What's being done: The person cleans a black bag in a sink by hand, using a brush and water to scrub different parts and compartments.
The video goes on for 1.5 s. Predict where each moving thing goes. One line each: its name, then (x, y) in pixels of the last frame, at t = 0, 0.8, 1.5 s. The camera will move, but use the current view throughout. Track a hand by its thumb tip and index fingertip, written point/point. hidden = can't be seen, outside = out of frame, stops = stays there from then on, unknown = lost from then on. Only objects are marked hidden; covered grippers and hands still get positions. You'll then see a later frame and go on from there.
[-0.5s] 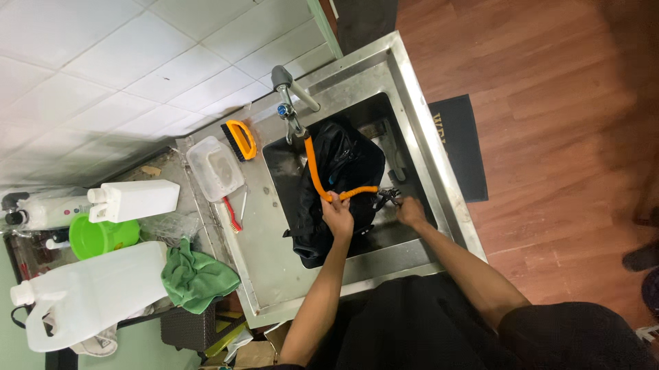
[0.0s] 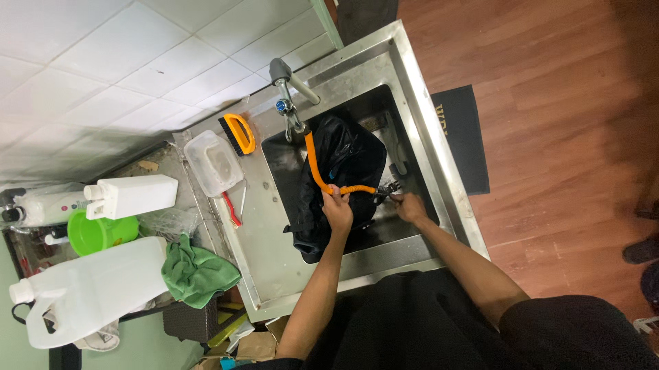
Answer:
left hand: (333, 186)/(329, 182) (333, 188)/(329, 183) (295, 122)/(287, 98)
right hand: (396, 202)/(391, 200) (404, 200)/(403, 206) (413, 220)/(400, 205)

